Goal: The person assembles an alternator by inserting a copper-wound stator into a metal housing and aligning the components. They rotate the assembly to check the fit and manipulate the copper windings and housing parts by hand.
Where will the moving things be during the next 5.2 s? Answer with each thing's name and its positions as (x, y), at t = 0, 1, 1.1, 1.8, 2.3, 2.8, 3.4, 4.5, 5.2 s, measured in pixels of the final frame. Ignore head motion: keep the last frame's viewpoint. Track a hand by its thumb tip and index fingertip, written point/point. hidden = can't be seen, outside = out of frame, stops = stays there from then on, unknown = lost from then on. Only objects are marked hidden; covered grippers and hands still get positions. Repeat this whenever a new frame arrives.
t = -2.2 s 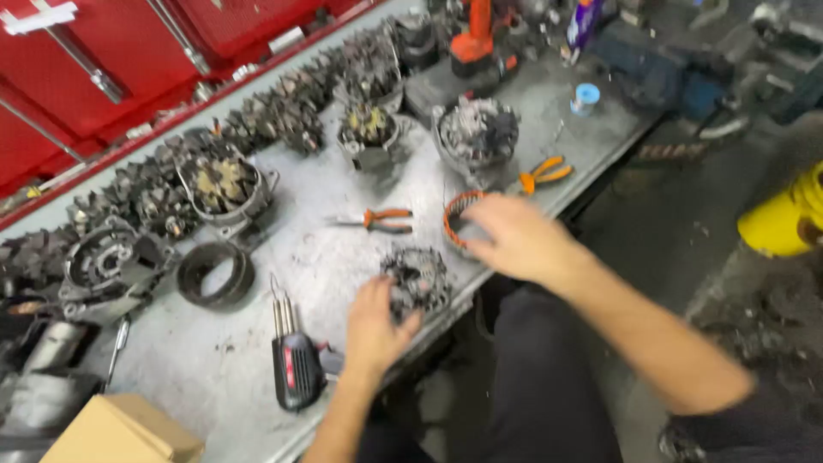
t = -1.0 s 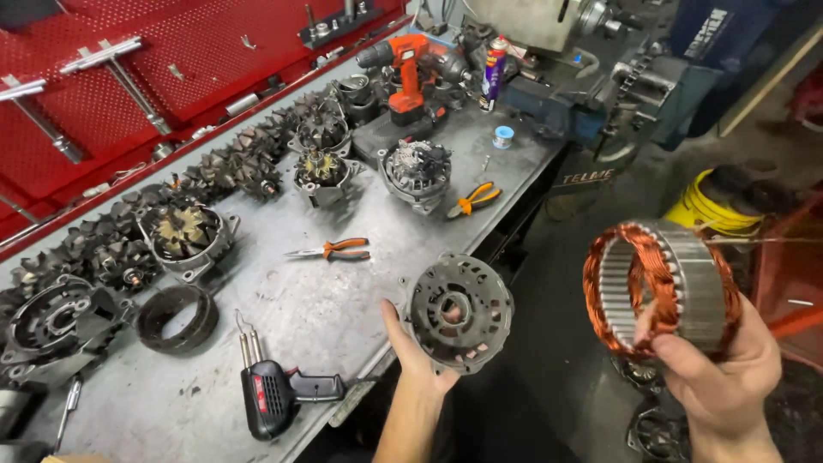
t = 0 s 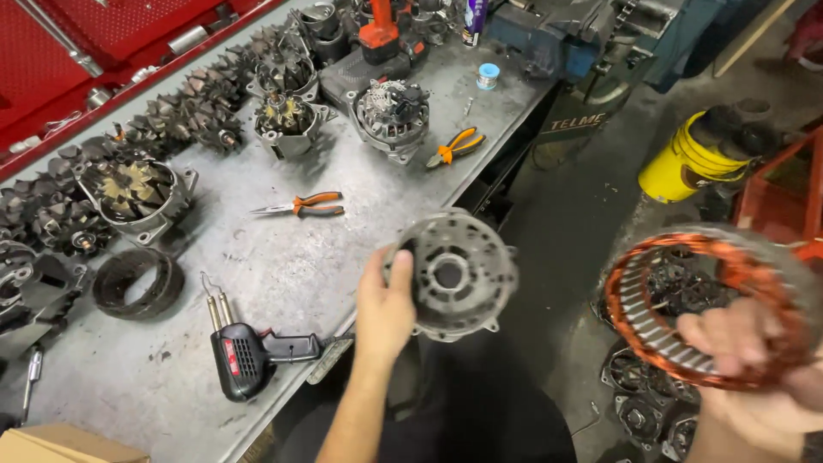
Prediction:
copper-wound stator ring: (714, 306) (708, 341) (714, 336) (579, 355) (499, 356) (555, 313) (509, 288) (490, 249) (488, 231)
gray slotted alternator end housing: (453, 275) (484, 289) (484, 290) (472, 298) stops
left hand: (403, 259)/(404, 247) (437, 299)/(430, 266) (437, 305)/(427, 269) outside/(451, 309) (423, 447)/(419, 290) (503, 387)/(449, 246) (450, 354)/(430, 236) (464, 277)/(433, 226) (482, 254)/(431, 230)
right hand: (799, 349)/(781, 308) (796, 339)/(778, 360) (800, 347)/(789, 356) (698, 381)/(637, 356) (543, 386)/(537, 293) (649, 350)/(589, 273) (581, 353)/(565, 319) (590, 230)/(515, 167) (562, 190)/(493, 158)

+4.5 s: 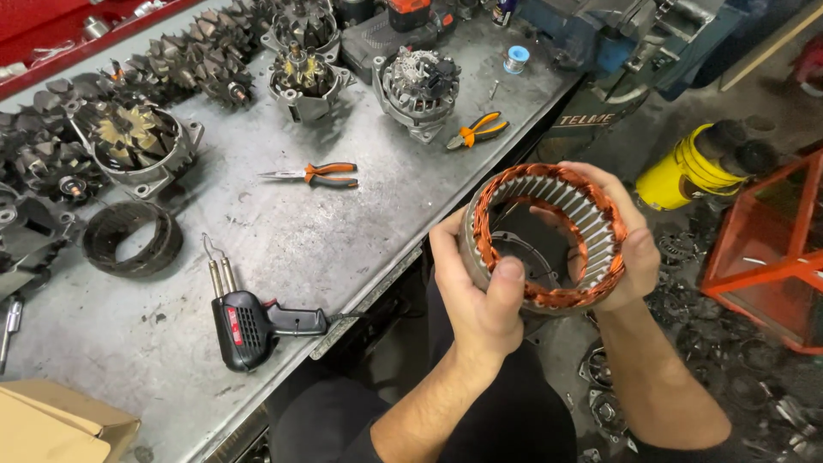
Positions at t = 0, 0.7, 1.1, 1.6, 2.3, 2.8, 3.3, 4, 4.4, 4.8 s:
copper-wound stator ring: (544, 239) (540, 221) (539, 227) (532, 230) (529, 233) (525, 234) (519, 229) (543, 232) (549, 228) (540, 240)
left hand: (528, 261)/(485, 209) (541, 241)/(478, 215) (544, 251)/(474, 220) (534, 247)/(471, 221) (524, 249)/(466, 227) (517, 246)/(464, 227) (483, 225)/(462, 220) (484, 242)/(486, 242) (486, 239)/(486, 244) (483, 240)/(483, 251)
right hand: (658, 230)/(571, 162) (628, 188)/(547, 150) (622, 194)/(538, 158) (606, 204)/(530, 162) (600, 217)/(526, 168) (590, 219)/(527, 167) (592, 200)/(542, 185) (616, 203)/(570, 182) (624, 202)/(579, 176) (610, 212)/(563, 187)

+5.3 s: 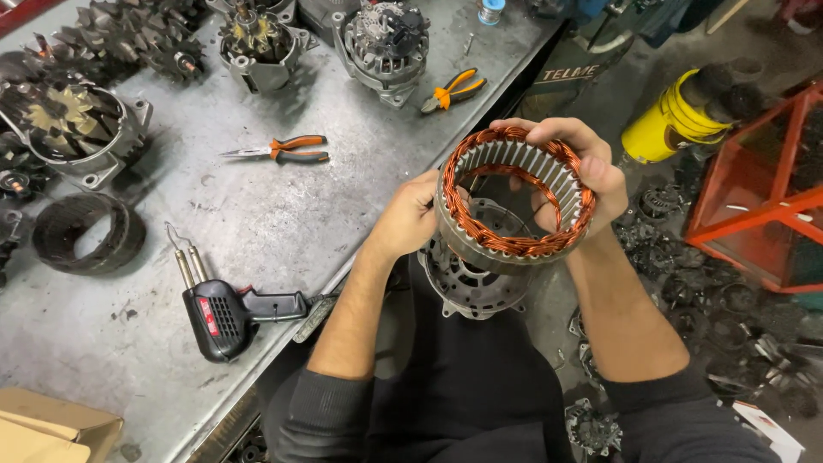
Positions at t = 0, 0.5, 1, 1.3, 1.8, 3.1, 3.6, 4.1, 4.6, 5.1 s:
copper-wound stator ring: (514, 199) (516, 198) (513, 202) (508, 200) (514, 203) (497, 216) (491, 213) (495, 217) (500, 255) (506, 244)
left hand: (459, 200)/(462, 209) (442, 212)/(452, 212) (449, 219)/(446, 223) (439, 217)/(444, 218) (438, 247)/(437, 240) (432, 253)/(438, 250) (424, 245)/(436, 250) (426, 249)/(436, 253) (430, 240)/(439, 230) (439, 223)/(454, 217)
right hand: (589, 161)/(533, 134) (586, 158)/(536, 138) (577, 170)/(533, 146) (576, 167)/(527, 140) (585, 162)/(536, 146) (548, 195)/(509, 162) (541, 193)/(503, 158) (562, 186)/(513, 165) (573, 244)/(511, 206) (573, 227)/(521, 189)

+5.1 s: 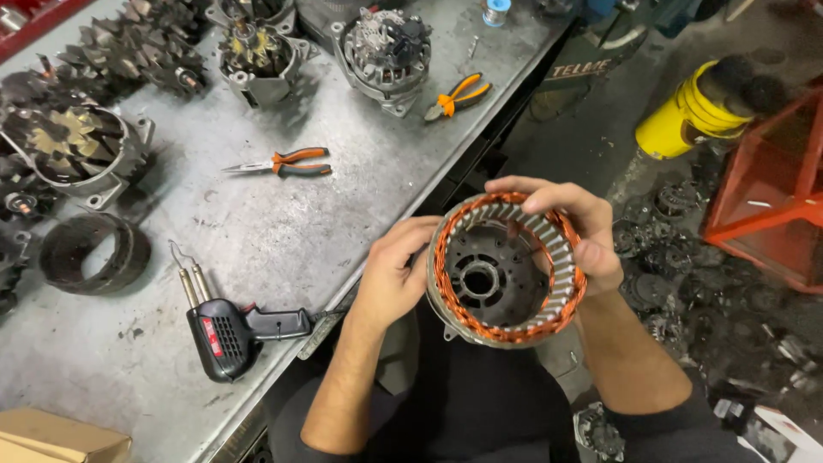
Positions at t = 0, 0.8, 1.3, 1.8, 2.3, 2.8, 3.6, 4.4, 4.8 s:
copper-wound stator ring: (507, 270) (533, 242) (520, 221) (547, 229) (533, 233) (513, 256) (498, 270) (531, 287) (532, 273)
gray slotted alternator end housing: (485, 277) (500, 274) (465, 267) (398, 286) (440, 278) (426, 288) (424, 292) (434, 294) (431, 296)
left hand: (439, 243)/(454, 238) (453, 324)/(456, 219) (452, 321)/(415, 229) (343, 273)/(352, 255) (435, 344)/(393, 253) (421, 349)/(381, 259) (421, 353)/(372, 244) (445, 364)/(403, 249) (446, 369)/(412, 253)
right hand: (576, 253)/(521, 211) (606, 209)/(552, 180) (592, 194)/(558, 168) (596, 224)/(584, 179) (605, 236)/(546, 197) (561, 312)/(529, 198) (526, 347)/(524, 193) (583, 365)/(540, 209) (573, 337)/(534, 190)

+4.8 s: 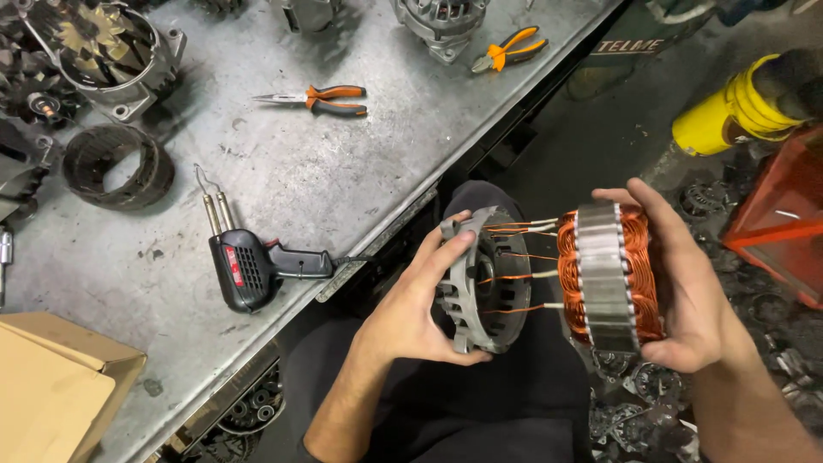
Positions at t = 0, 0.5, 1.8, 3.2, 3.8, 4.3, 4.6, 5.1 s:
copper-wound stator ring: (608, 277) (602, 310) (542, 307) (516, 299) (519, 298) (510, 296) (514, 293) (510, 302)
gray slotted alternator end housing: (485, 280) (478, 286) (430, 309) (416, 300) (417, 299) (414, 302) (417, 302) (407, 297)
left hand: (483, 357)/(474, 233) (474, 355)/(470, 240) (426, 381)/(452, 264) (426, 367)/(427, 249) (426, 370)/(427, 251) (429, 367)/(426, 252) (427, 369)/(432, 253) (427, 359)/(421, 244)
right hand: (645, 353)/(629, 186) (629, 397)/(617, 240) (557, 380)/(557, 248) (468, 330)/(492, 341) (458, 328)/(457, 316) (460, 342)/(454, 328) (465, 331)/(459, 320) (612, 292)/(636, 298)

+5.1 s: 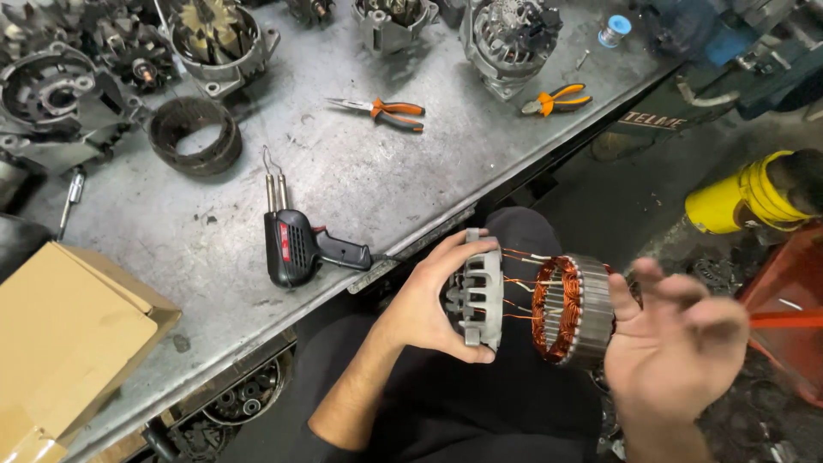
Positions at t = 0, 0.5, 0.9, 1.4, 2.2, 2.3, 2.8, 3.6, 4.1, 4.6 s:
copper-wound stator ring: (574, 310) (578, 324) (578, 312) (578, 340) (556, 343) (555, 345) (546, 351) (535, 336) (535, 335) (533, 327)
gray slotted alternator end housing: (475, 293) (479, 296) (473, 296) (472, 305) (479, 312) (481, 313) (487, 317) (470, 302) (471, 302) (466, 292)
left hand: (485, 354)/(496, 247) (486, 360)/(499, 254) (486, 360)/(494, 251) (476, 374)/(496, 259) (470, 380)/(500, 269) (471, 383)/(502, 274) (473, 384)/(511, 281) (467, 367)/(489, 259) (466, 370)/(488, 259) (478, 355)/(482, 245)
right hand: (672, 312)/(696, 319) (591, 334)/(586, 269) (558, 383)/(613, 259) (545, 400)/(611, 314) (548, 335)/(526, 318) (532, 329)/(525, 321) (531, 330)/(534, 341) (509, 357)/(503, 337) (519, 346)/(505, 341) (514, 326)/(507, 313)

